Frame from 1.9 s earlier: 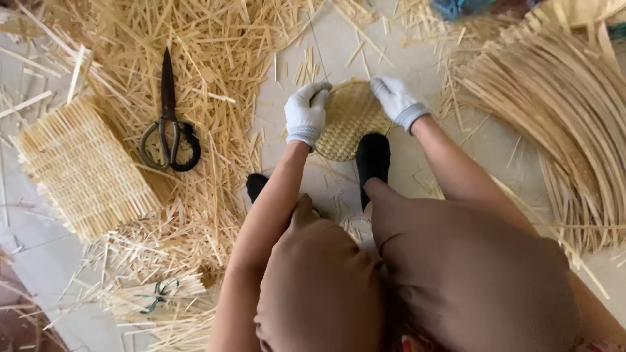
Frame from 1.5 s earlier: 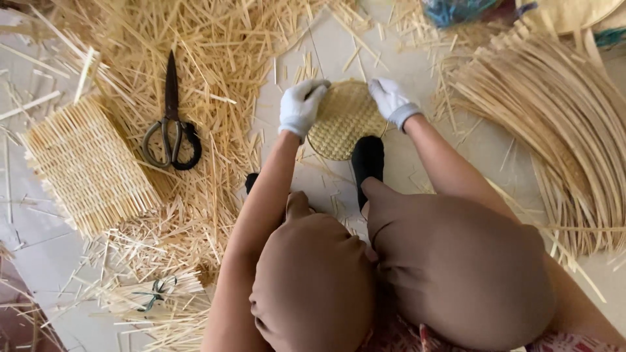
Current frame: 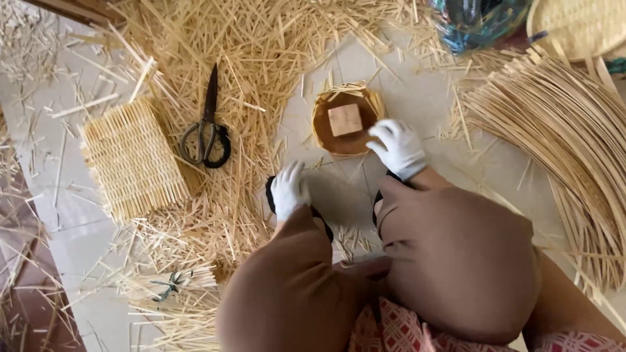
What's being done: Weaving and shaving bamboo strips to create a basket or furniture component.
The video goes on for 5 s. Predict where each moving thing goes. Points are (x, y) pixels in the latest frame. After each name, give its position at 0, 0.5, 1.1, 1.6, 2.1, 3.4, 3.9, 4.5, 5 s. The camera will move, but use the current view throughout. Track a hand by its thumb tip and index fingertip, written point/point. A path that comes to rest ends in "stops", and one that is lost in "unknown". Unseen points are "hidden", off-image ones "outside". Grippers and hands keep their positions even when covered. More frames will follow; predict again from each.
round woven bamboo mat: (348, 119) (346, 83) (337, 89) (338, 120) (340, 126) (345, 126) (334, 148) (335, 132) (342, 143)
round wooden mold with block handle: (347, 121) (348, 83) (338, 90) (338, 121) (341, 128) (345, 128) (336, 136) (336, 120) (341, 133)
large black scissors: (207, 123) (207, 123) (207, 123) (207, 123) (207, 123) (207, 123) (208, 155) (189, 301) (236, 199)
left hand: (304, 177)/(300, 161) (284, 182)/(279, 170) (288, 178)/(287, 170) (291, 177)/(292, 172) (315, 107)/(314, 102) (199, 194)/(186, 182) (231, 163)/(205, 170) (212, 298)/(215, 293) (248, 209)/(245, 204)
right hand: (368, 146)/(372, 132) (333, 108)/(336, 59) (324, 120)/(330, 70) (324, 144)/(330, 106) (325, 146)/(332, 108) (377, 139)/(368, 136) (358, 156)/(359, 135) (358, 133)/(356, 107) (358, 139)/(349, 122)

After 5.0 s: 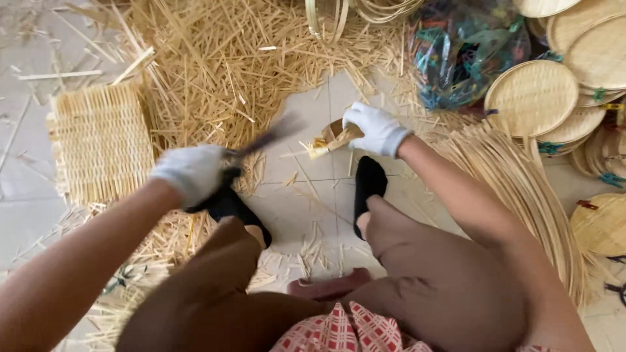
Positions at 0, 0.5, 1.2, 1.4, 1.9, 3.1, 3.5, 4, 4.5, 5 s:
round woven bamboo mat: (335, 143) (334, 126) (348, 129) (339, 130) (338, 115) (334, 129) (336, 125) (335, 118) (337, 115) (338, 109)
round wooden mold with block handle: (337, 134) (333, 117) (339, 123) (330, 123) (325, 108) (325, 121) (329, 113) (330, 106) (327, 104) (329, 100)
large black scissors: (235, 158) (298, 143) (286, 145) (292, 143) (284, 139) (285, 146) (281, 145) (280, 136) stops
left hand: (233, 175)/(224, 170) (300, 154)/(285, 150) (290, 157)/(278, 161) (294, 156)/(283, 157) (286, 154)/(275, 147) (270, 159)/(272, 148) (277, 154)/(270, 163) (280, 149)/(269, 157) (276, 152)/(267, 152) (273, 150)/(265, 148)
right hand: (350, 144)/(348, 127) (351, 136)/(345, 118) (358, 143)/(361, 108) (352, 126)/(352, 107) (348, 124)/(348, 91) (347, 115)/(346, 108) (369, 95)/(365, 99) (342, 125)/(367, 92) (337, 132)/(351, 82) (337, 127)/(351, 82)

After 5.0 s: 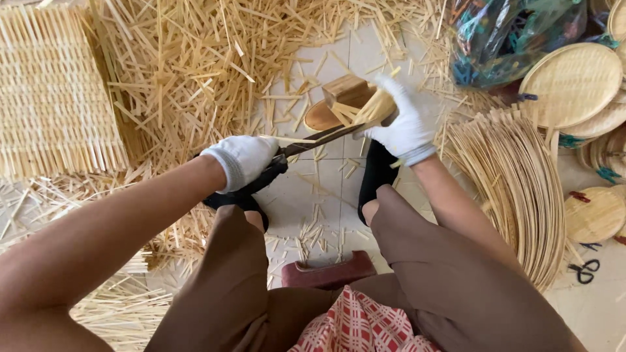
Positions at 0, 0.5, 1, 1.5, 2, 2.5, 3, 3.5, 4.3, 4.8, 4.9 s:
round woven bamboo mat: (358, 115) (343, 113) (364, 106) (359, 118) (347, 120) (344, 120) (341, 130) (342, 129) (350, 125) stops
round wooden mold with block handle: (347, 103) (335, 104) (343, 104) (344, 109) (335, 111) (335, 110) (338, 114) (333, 117) (341, 111) stops
large black scissors: (284, 153) (278, 148) (276, 146) (296, 153) (298, 151) (285, 157) (285, 154) (288, 154) (298, 145) (300, 155) (296, 152)
left hand: (277, 164)/(266, 157) (271, 161)/(263, 156) (275, 156)/(260, 151) (294, 158)/(281, 152) (285, 162)/(281, 149) (271, 167)/(261, 161) (272, 170)/(264, 165) (280, 170)/(264, 171) (283, 166)/(276, 165) stops
right hand: (354, 138)/(376, 81) (357, 125)/(368, 80) (360, 127)/(380, 78) (357, 131)/(392, 85) (353, 130)/(367, 101) (363, 127)/(368, 103) (353, 135)/(372, 108) (351, 139)/(365, 108) (350, 137)/(372, 102) (355, 135)/(376, 104) (354, 137)/(375, 106)

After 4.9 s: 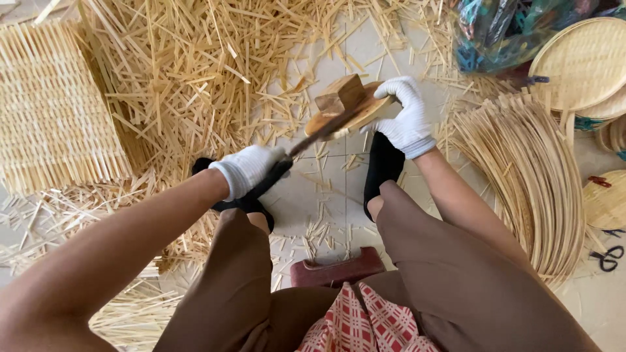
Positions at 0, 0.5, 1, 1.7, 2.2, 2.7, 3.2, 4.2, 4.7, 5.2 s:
round woven bamboo mat: (356, 121) (352, 119) hidden hidden hidden (333, 145) hidden hidden (330, 132) (329, 133)
round wooden mold with block handle: (346, 105) (342, 105) (355, 100) (333, 81) (333, 81) (329, 139) stops
large black scissors: (290, 155) (293, 160) (230, 170) (177, 116) (206, 108) stops
left hand: (288, 167)/(279, 165) (285, 172)/(282, 169) (216, 177)/(216, 172) (197, 153)/(185, 143) (305, 158)/(300, 144) (301, 122)/(298, 110) (327, 98)/(323, 102) (312, 89)/(307, 97) (311, 94)/(313, 106) (316, 97)/(321, 105)
right hand: (359, 130)/(380, 96) (350, 133)/(375, 98) (372, 145)/(381, 115) (435, 156)/(444, 139) (417, 141)/(419, 127) (355, 110)/(360, 104) (348, 107)/(347, 108) (350, 103)/(347, 105) (346, 97)/(339, 98) (350, 104)/(342, 110)

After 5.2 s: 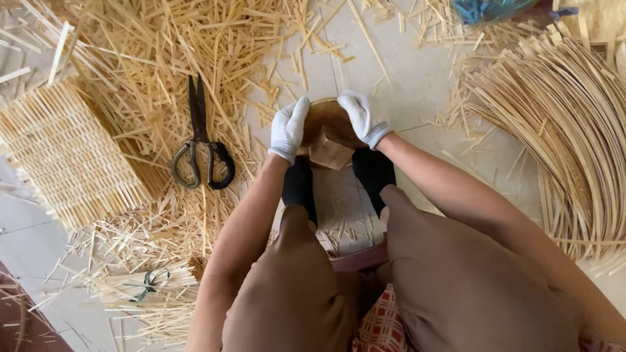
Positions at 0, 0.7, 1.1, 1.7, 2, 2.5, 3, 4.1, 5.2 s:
round woven bamboo mat: (330, 131) (334, 142) (333, 147) (328, 138) (330, 137) (356, 109) (332, 138) (330, 142) (329, 134)
round wooden mold with block handle: (330, 137) (337, 141) (333, 129) (173, 63) stops
left hand: (304, 101)/(315, 106) (342, 153)/(350, 117) (344, 153)/(355, 131) (277, 108)/(267, 106) (295, 120)/(293, 122) (294, 104)/(293, 103) (302, 111)/(299, 106) (307, 110)/(303, 107) (299, 105)/(299, 103)
right hand: (342, 97)/(339, 103) (343, 94)/(342, 91) (347, 92)/(344, 92) (331, 96)/(335, 99) (308, 101)/(310, 102) (376, 67)/(375, 65) (351, 94)/(359, 90) (328, 104)/(329, 100) (344, 98)/(343, 91)

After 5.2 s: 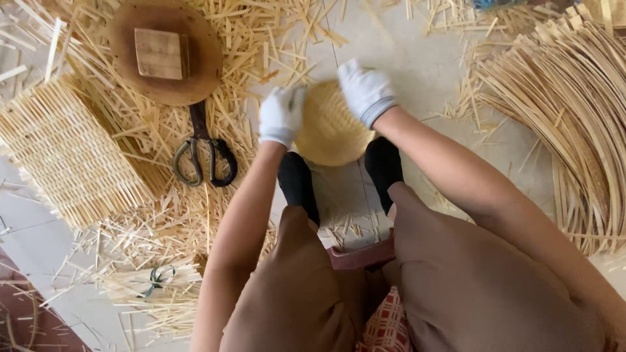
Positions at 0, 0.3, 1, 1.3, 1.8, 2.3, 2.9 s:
long thin bamboo strip: hidden hidden hidden hidden (387, 68) (380, 67) (359, 94)
left hand: (302, 92)/(302, 88) (299, 104)/(301, 96) (287, 109)/(285, 105) (286, 113)/(282, 109) (302, 113)/(298, 103) (302, 120)/(304, 93) (312, 104)/(312, 95)
right hand: (350, 82)/(349, 75) (318, 89)/(320, 88) (516, 125)/(531, 118) (539, 125)/(543, 121) (372, 74)/(377, 71) (363, 76)/(369, 72) (346, 96)/(348, 84)

